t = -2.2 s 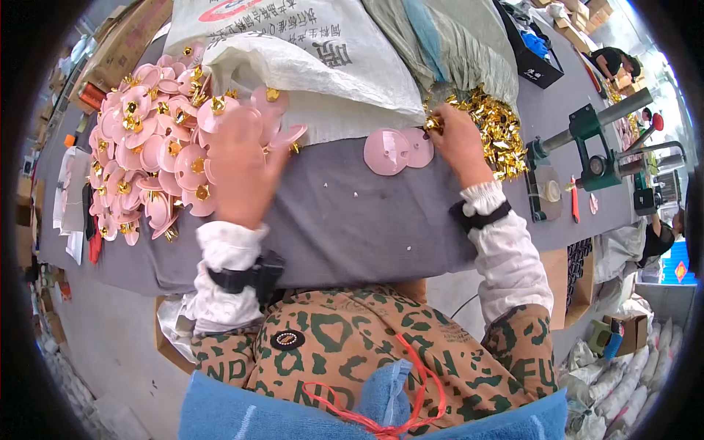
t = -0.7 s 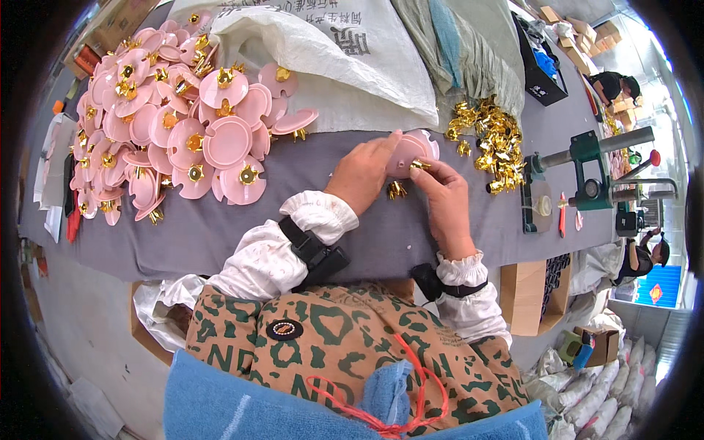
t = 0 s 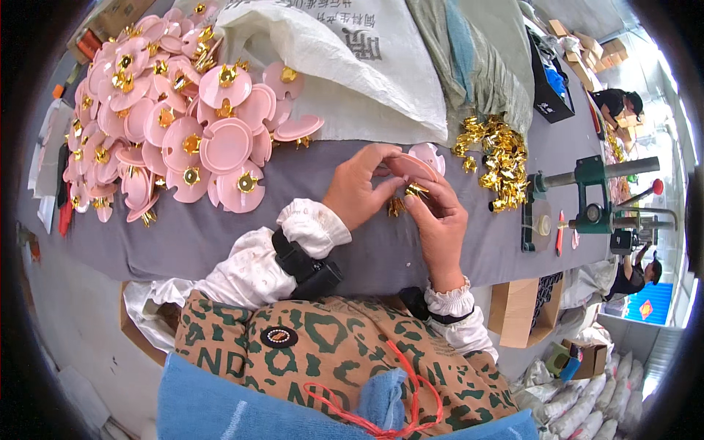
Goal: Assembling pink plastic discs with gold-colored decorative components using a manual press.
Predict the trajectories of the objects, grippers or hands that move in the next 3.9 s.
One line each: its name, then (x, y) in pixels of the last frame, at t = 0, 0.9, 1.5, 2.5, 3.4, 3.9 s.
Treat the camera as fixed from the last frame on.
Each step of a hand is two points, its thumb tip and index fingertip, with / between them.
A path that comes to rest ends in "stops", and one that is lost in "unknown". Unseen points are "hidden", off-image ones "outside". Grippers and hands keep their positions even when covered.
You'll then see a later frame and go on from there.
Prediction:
pink plastic disc: hidden hidden hidden hidden (401, 188) (391, 166)
gold crown ornament: hidden hidden hidden hidden (462, 162) (443, 184)
left hand: (399, 180)/(398, 147) (398, 185)/(384, 169) (398, 172)/(382, 172) (409, 197)/(405, 186) (375, 182)/(393, 158) (391, 176)/(388, 168)
right hand: (410, 200)/(416, 181) (421, 197)/(417, 184) (422, 199)/(438, 179) (419, 200)/(425, 191) (461, 166)/(467, 160) (440, 193)/(447, 177)

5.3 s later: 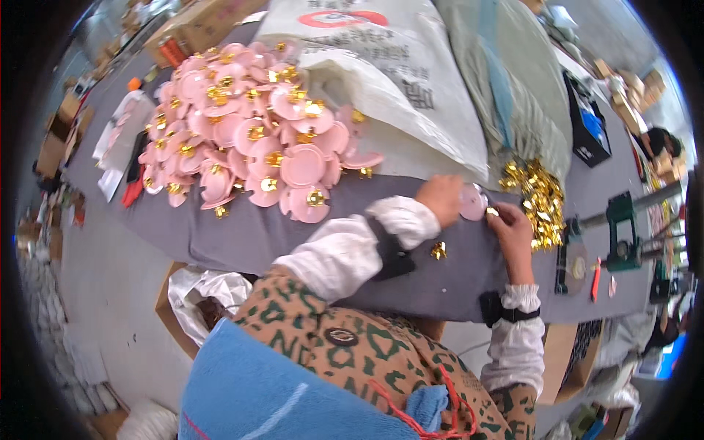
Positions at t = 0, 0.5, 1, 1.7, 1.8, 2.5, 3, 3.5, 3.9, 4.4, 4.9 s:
pink plastic disc: (471, 202) (460, 204) (450, 205) (433, 192) (380, 136) hidden hidden hidden hidden hidden hidden
gold crown ornament: (492, 212) (485, 212) (458, 216) (444, 205) (394, 141) hidden hidden hidden hidden hidden hidden
gold crown ornament: hidden hidden hidden hidden hidden (518, 230) (514, 239) (512, 240) (515, 242) (492, 244) (454, 247)
left hand: (460, 200)/(457, 190) (457, 207)/(454, 199) (447, 218)/(444, 209) (432, 196)/(432, 192) (379, 135)/(382, 129) (490, 205)/(487, 197) (410, 105)/(399, 87) (420, 122)/(416, 122) (447, 180)/(450, 162) (437, 235)/(449, 210) (433, 237)/(431, 207)
right hand: (490, 216)/(494, 207) (483, 219)/(490, 207) (458, 226)/(464, 213) (458, 227)/(459, 219) (493, 230)/(501, 216) (512, 236)/(521, 227) (510, 245)/(519, 235) (510, 245)/(517, 234) (511, 247)/(519, 234) (488, 252)/(495, 237) (455, 253)/(460, 237)

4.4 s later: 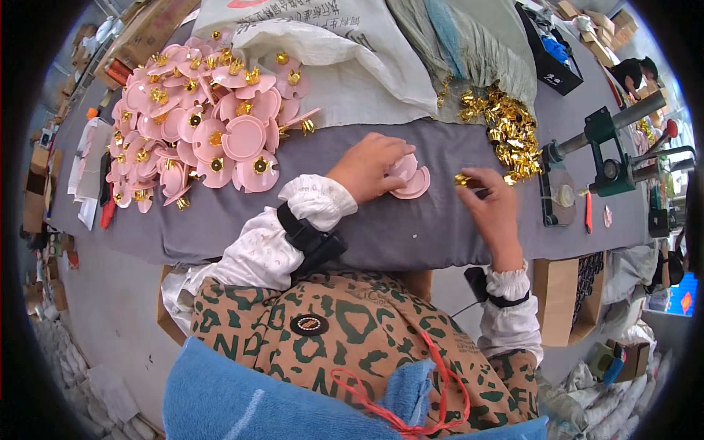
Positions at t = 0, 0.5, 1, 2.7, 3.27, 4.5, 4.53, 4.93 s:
pink plastic disc: (414, 184) (414, 184) (414, 184) (413, 157) (408, 146) hidden hidden hidden
gold crown ornament: (463, 180) (421, 189) (406, 173) hidden hidden hidden hidden hidden
gold crown ornament: hidden hidden hidden (437, 158) (416, 156) hidden hidden hidden
left hand: (399, 179)/(408, 151) (395, 182)/(389, 151) (396, 175)/(394, 163) (404, 155)/(404, 151) (405, 157)/(402, 150) (469, 130)/(475, 115) (486, 135)/(492, 120) (558, 138)/(562, 131)
right hand: (461, 190)/(465, 173) (423, 196)/(425, 177) (409, 180)/(412, 163) (435, 168)/(443, 146) (416, 165)/(419, 149) (547, 224)/(582, 222) (543, 222)/(581, 220) (533, 211)/(580, 213)

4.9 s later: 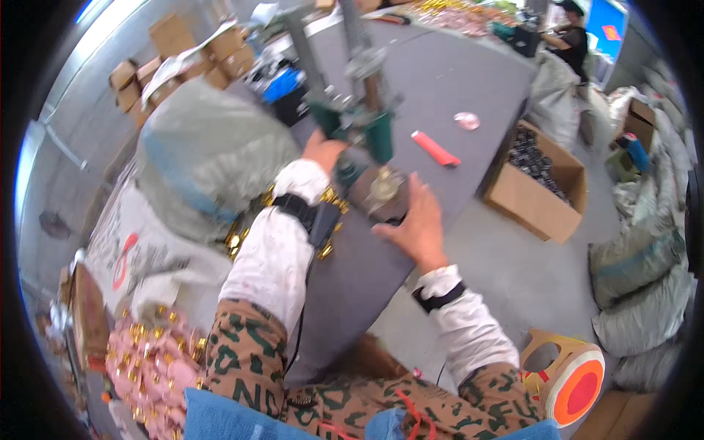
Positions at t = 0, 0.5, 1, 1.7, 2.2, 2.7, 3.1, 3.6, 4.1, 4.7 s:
green manual press: (354, 123) (348, 145) (383, 233) (178, 324) (170, 327) stops
left hand: (340, 149)/(341, 137) (338, 163)/(332, 152) (371, 222)/(368, 211) (190, 297)/(186, 286) (204, 288)/(194, 274) (195, 371)/(180, 363) (230, 427)/(213, 418) (298, 420)/(284, 425) outside (326, 429)/(314, 429)
right hand: (381, 228)/(417, 174) (392, 245)/(412, 181) (422, 312)/(440, 250) (272, 357)/(253, 314) (281, 370)/(257, 346) (281, 352)/(261, 337) (281, 341)/(261, 328) (281, 334)/(259, 324) stops

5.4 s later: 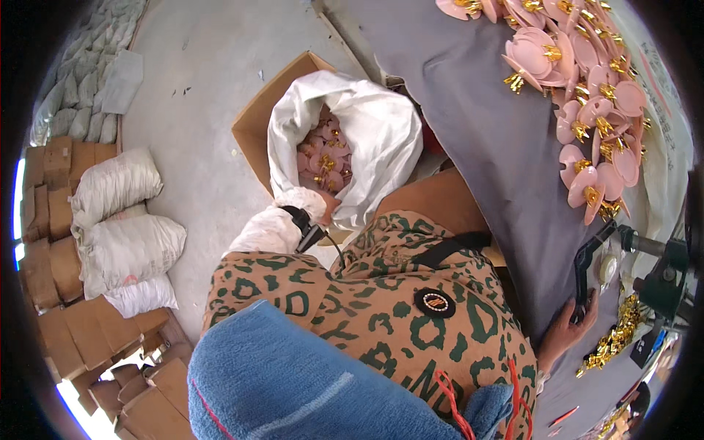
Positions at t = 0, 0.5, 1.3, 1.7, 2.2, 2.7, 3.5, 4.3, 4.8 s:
green manual press: (663, 280) (663, 280) (663, 280) (663, 280) (663, 280) (663, 280) (663, 280) (663, 280) (656, 267)
white woven sack of finished discs: (341, 148) (345, 151) (337, 151) (335, 134) (346, 140) (321, 163) (349, 149) (588, 266) (588, 266)
open cardboard box: (303, 132) (300, 132) (300, 132) (300, 132) (300, 132) (299, 136) (353, 127) stops
pink disc with gold crown: hidden hidden hidden hidden hidden hidden hidden (584, 190) (601, 258)
left hand: (324, 221)/(336, 206) (330, 217)/(342, 193) (280, 93)/(279, 82) (368, 168)/(354, 141) (393, 196)/(415, 180) (343, 217)/(358, 203) (388, 206)/(394, 199) (577, 202)/(589, 181) (598, 267)/(614, 238)
right hand: (576, 302)/(596, 291) (574, 304)/(595, 293) (404, 190)/(377, 180) (416, 187)/(408, 184) (434, 220)/(418, 206) (449, 233)/(433, 221) (455, 236)/(443, 220) (522, 345)/(530, 332) unknown

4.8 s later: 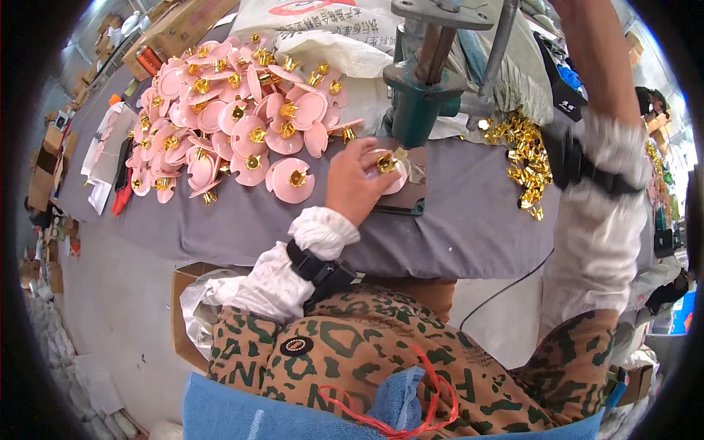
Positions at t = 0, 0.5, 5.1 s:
green manual press: (424, 93) (392, 94) (428, 85)
pink disc with gold crown: (293, 180) (293, 180) (380, 172)
left hand: (394, 178)/(374, 147) (406, 178)/(378, 125) (384, 175)/(371, 127)

